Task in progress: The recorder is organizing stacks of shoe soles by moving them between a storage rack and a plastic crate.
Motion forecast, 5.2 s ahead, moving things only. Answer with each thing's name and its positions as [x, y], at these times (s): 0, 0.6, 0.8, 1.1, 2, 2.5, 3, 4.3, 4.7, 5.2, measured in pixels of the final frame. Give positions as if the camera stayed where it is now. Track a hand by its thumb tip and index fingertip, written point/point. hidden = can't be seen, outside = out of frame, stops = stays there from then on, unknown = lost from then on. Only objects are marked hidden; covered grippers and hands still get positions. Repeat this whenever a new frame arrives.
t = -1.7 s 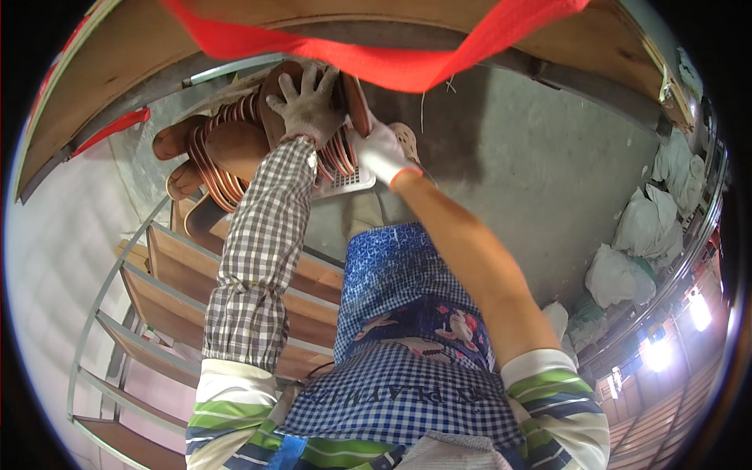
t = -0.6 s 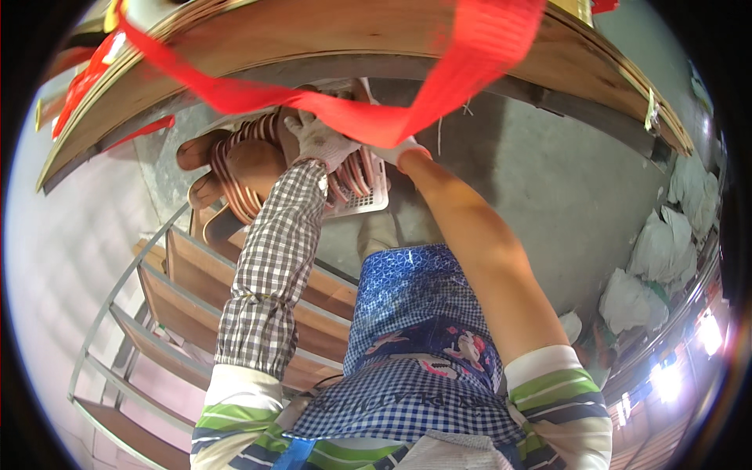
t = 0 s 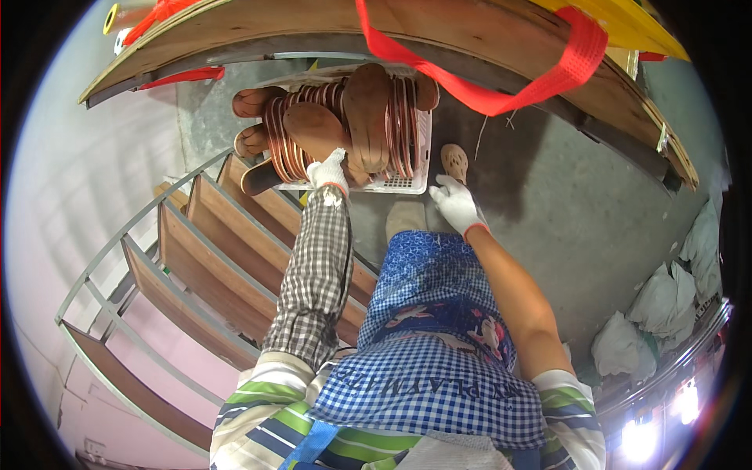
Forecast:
brown shoe sole: [368, 115] [362, 106] [393, 152] [478, 177] [456, 154] [441, 151] [418, 130] stops
brown shoe sole: [317, 132] [317, 132] [317, 132] [317, 132] [317, 132] [317, 132] [317, 132] [326, 136] [330, 142] [444, 226]
left hand: [339, 146]/[334, 150] [338, 153]/[330, 152] [351, 169]/[335, 160] [427, 176]/[427, 155] [408, 174]/[414, 149] [412, 173]/[416, 148] [420, 173]/[413, 169] [361, 157]/[336, 163] [361, 166]/[350, 168] [430, 254]/[427, 251]
right hand: [431, 189]/[437, 181] [362, 149]/[386, 143] [409, 181]/[412, 168] [493, 211]/[497, 203] [477, 174]/[485, 172] [449, 171]/[459, 167] [396, 156]/[404, 153] [429, 181]/[433, 190] [410, 195]/[413, 196] [456, 237]/[461, 226]

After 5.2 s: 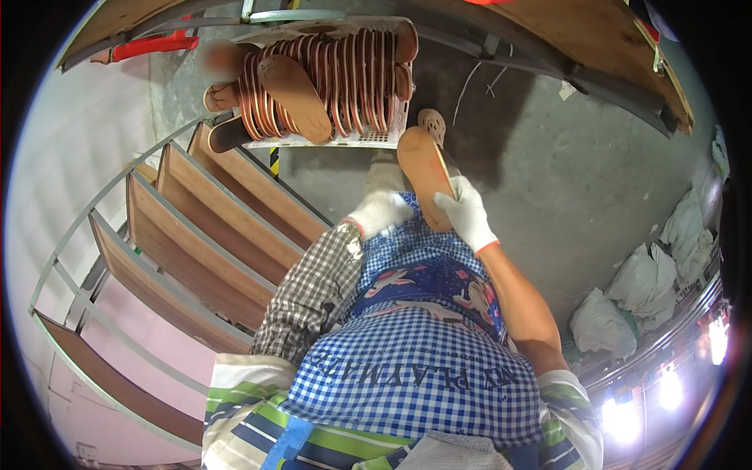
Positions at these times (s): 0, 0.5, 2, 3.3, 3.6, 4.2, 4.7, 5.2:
brown shoe sole: [427, 176] [407, 157] [412, 177] [427, 139] [385, 119] [380, 114] [410, 127] [408, 118]
left hand: [407, 217]/[404, 214] [380, 126]/[384, 111] [389, 148]/[390, 143] [393, 157]/[413, 167] [377, 154]/[395, 166] [389, 170]/[405, 183] [394, 178]/[394, 168] [355, 160]/[339, 139]
right hand: [436, 197]/[440, 186] [411, 183]/[423, 172] [408, 209]/[421, 202] [455, 153]/[451, 138] [405, 149]/[412, 136] [407, 127]/[417, 130] [405, 149]/[428, 120] [394, 140]/[409, 113]

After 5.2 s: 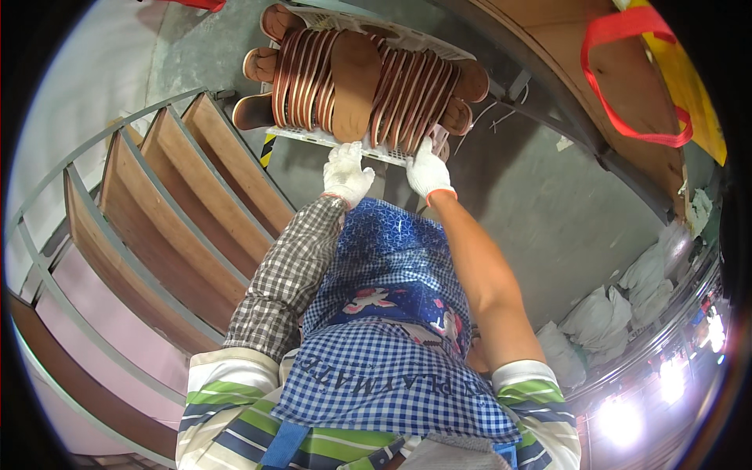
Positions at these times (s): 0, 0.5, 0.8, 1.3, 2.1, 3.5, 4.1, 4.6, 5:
brown shoe sole: [438, 143] [443, 140] [426, 159] [426, 159] [426, 159] [426, 159] hidden hidden hidden
brown shoe sole: [354, 86] [354, 86] [354, 86] [360, 78] [409, 35] [372, 27] hidden hidden hidden
left hand: [368, 170]/[355, 145] [382, 169]/[365, 143] [366, 161]/[353, 148] [358, 130]/[355, 122] [320, 215]/[322, 210] [359, 298]/[352, 289] [345, 269]/[340, 264] outside outside
right hand: [412, 159]/[429, 136] [426, 155]/[439, 137] [430, 161]/[442, 141] [362, 121]/[377, 108] [433, 52]/[438, 34] [378, 29]/[377, 19] [392, 149]/[389, 146] [195, 467]/[195, 450] outside/[194, 449]

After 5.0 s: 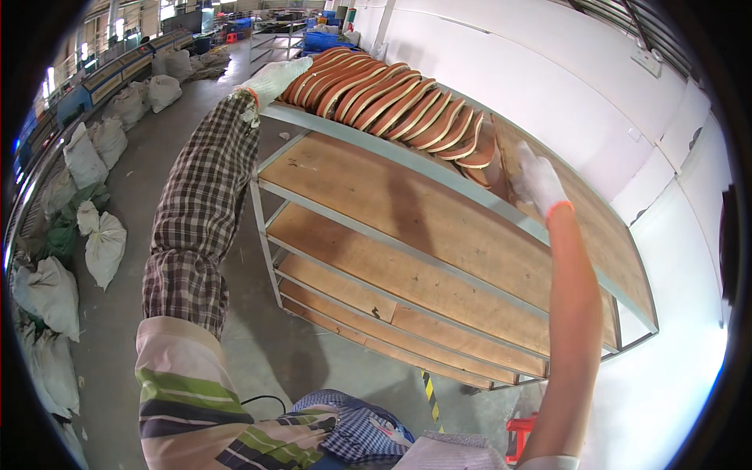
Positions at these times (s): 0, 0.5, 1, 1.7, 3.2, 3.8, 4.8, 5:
stack of brown shoe soles: [385, 103] [395, 104] [393, 112] [441, 181] outside outside [420, 450] [430, 446]
left hand: [307, 58]/[298, 67] [330, 58]/[326, 63] [340, 56]/[343, 64] [347, 115]/[351, 108] [469, 458]/[475, 446] [474, 457]/[472, 452] [484, 408]/[477, 406] [483, 410]/[485, 411]
right hand: [518, 142]/[515, 175] [504, 122]/[504, 133] [492, 122]/[482, 122] [519, 234]/[498, 221] outside outside outside outside

